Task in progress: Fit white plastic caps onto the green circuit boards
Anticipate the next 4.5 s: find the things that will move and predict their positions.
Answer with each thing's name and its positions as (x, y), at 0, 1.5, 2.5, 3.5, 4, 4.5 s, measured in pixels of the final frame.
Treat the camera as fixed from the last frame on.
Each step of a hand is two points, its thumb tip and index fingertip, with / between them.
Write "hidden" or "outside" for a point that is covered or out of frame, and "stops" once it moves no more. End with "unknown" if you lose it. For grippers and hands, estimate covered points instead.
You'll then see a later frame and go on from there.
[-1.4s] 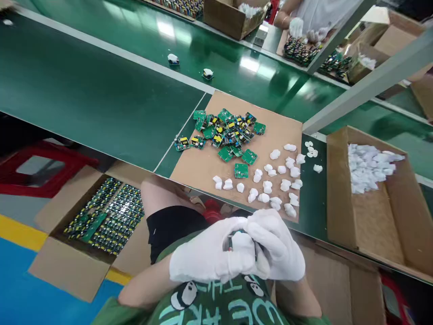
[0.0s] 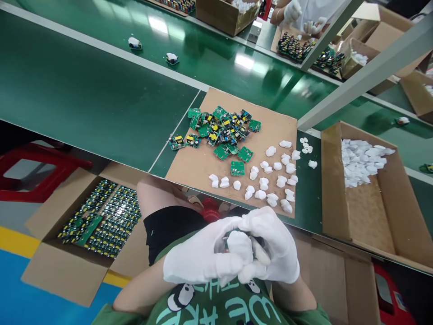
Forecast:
green circuit board: (237, 246) hidden (285, 94) stops
green circuit board: (177, 143) (177, 143) (137, 164) (242, 208) (235, 212) (229, 221)
white plastic cap: (239, 245) hidden (287, 90) stops
white plastic cap: (271, 151) hidden (292, 151) (281, 213) (252, 212) hidden
left hand: (259, 272)/(248, 270) (217, 184)/(223, 170) (157, 166)/(142, 153) (250, 225)/(248, 191) (233, 206)/(245, 192) (242, 219)/(254, 210)
right hand: (239, 282)/(245, 223) (256, 145)/(249, 135) (273, 161)/(268, 145) (279, 237)/(271, 212) (249, 219)/(248, 216) (235, 242)/(230, 229)

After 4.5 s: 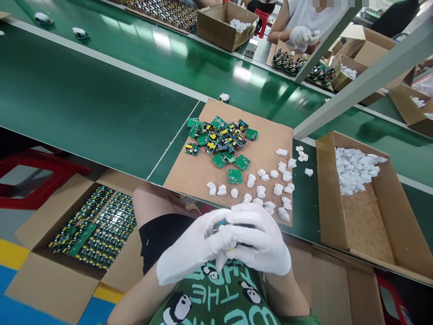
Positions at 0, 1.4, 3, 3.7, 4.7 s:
green circuit board: (225, 231) (239, 244) (220, 238) (217, 247) (215, 238)
white plastic cap: hidden (230, 238) (188, 224) hidden (206, 232)
left hand: (237, 230)/(250, 220) (244, 228)/(241, 254) (248, 257)/(241, 275) (248, 256)/(248, 282) (251, 270)/(241, 257)
right hand: (230, 254)/(226, 239) (236, 265)/(233, 234) (247, 259)/(246, 230) (251, 269)/(238, 244) (239, 253)/(231, 236)

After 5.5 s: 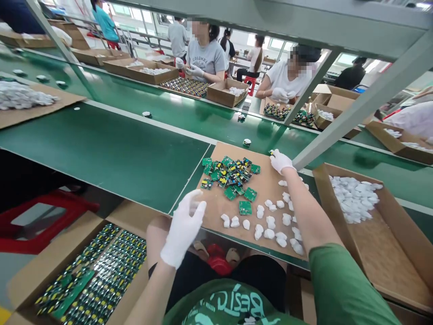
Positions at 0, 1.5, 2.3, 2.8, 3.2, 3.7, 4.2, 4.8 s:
green circuit board: (273, 153) hidden hidden (236, 146) stops
green circuit board: (206, 183) (219, 222) (210, 220) (237, 245) (244, 240) (252, 235) (266, 230) (250, 255)
white plastic cap: (275, 152) hidden hidden (237, 144) stops
white plastic cap: (271, 205) hidden hidden (261, 248) (261, 240) (263, 232) (270, 233) hidden
left hand: (203, 200)/(200, 191) (227, 245)/(220, 207) (197, 236)/(199, 198) (246, 264)/(237, 226) (249, 248)/(244, 224) (255, 245)/(253, 218) (251, 251)/(249, 217) (257, 255)/(261, 267)

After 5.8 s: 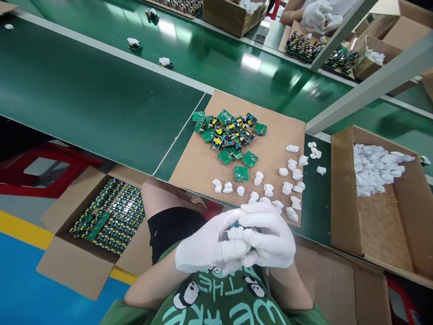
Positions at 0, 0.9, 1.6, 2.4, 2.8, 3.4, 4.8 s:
green circuit board: (235, 235) (233, 248) (241, 250) (227, 251) (240, 274) (223, 275) (278, 109)
white plastic cap: (236, 235) (239, 249) (239, 255) (235, 255) (244, 277) (232, 281) (278, 105)
left hand: (260, 255)/(256, 247) (257, 270)/(253, 278) (251, 245)/(248, 270) (254, 277)/(250, 266) (245, 248)/(253, 277) (268, 290)/(265, 305) unknown
right hand: (248, 259)/(239, 233) (250, 269)/(246, 260) (241, 263)/(243, 227) (239, 261)/(233, 240) (252, 297)/(247, 245) (258, 292)/(240, 252) (278, 102)/(282, 101)

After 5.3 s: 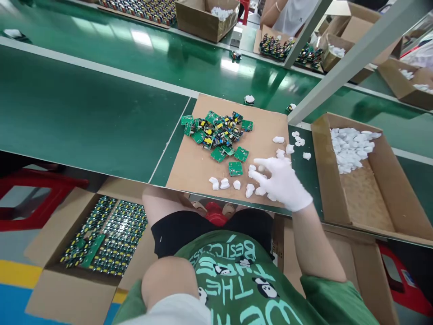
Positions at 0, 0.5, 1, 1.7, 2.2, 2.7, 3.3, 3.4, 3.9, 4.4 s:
green circuit board: (208, 143) (208, 143) (207, 142) (214, 174) (235, 202) (245, 212) (253, 225) (253, 225) (256, 232) (252, 230)
white plastic cap: (252, 171) (270, 171) (280, 192) (254, 190) (243, 202) (241, 214) (244, 220) (244, 220) (245, 223) (251, 230)
right hand: (255, 170)/(254, 164) (270, 174)/(262, 154) (282, 185)/(266, 193) (259, 182)/(251, 173) (245, 208)/(242, 197) (247, 234)/(248, 197) (255, 238)/(246, 224) (256, 238)/(245, 227) (252, 249)/(248, 224) (253, 249)/(248, 214)

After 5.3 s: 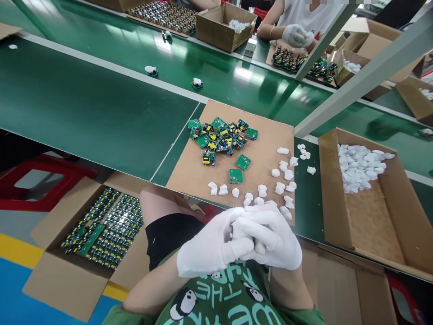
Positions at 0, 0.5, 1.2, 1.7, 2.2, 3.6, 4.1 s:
green circuit board: (235, 234) (237, 237) (238, 238) (244, 240) (230, 225) (255, 108) (255, 108)
green circuit board: (209, 157) (209, 157) (209, 157) (209, 157) (209, 157) (215, 190) hidden
white plastic cap: (242, 231) (244, 235) (243, 236) (240, 238) (236, 226) (256, 103) (256, 103)
white plastic cap: (283, 165) (283, 165) (283, 165) (283, 165) (283, 165) (291, 172) hidden
left hand: (265, 246)/(255, 249) (260, 255)/(256, 259) (254, 248)/(254, 252) (245, 223)/(237, 249) (253, 244)/(249, 251) (217, 196)/(218, 191) unknown
right hand: (239, 254)/(237, 224) (244, 254)/(242, 222) (237, 254)/(236, 226) (238, 263)/(249, 215) (227, 263)/(222, 224) (296, 159)/(291, 150) unknown

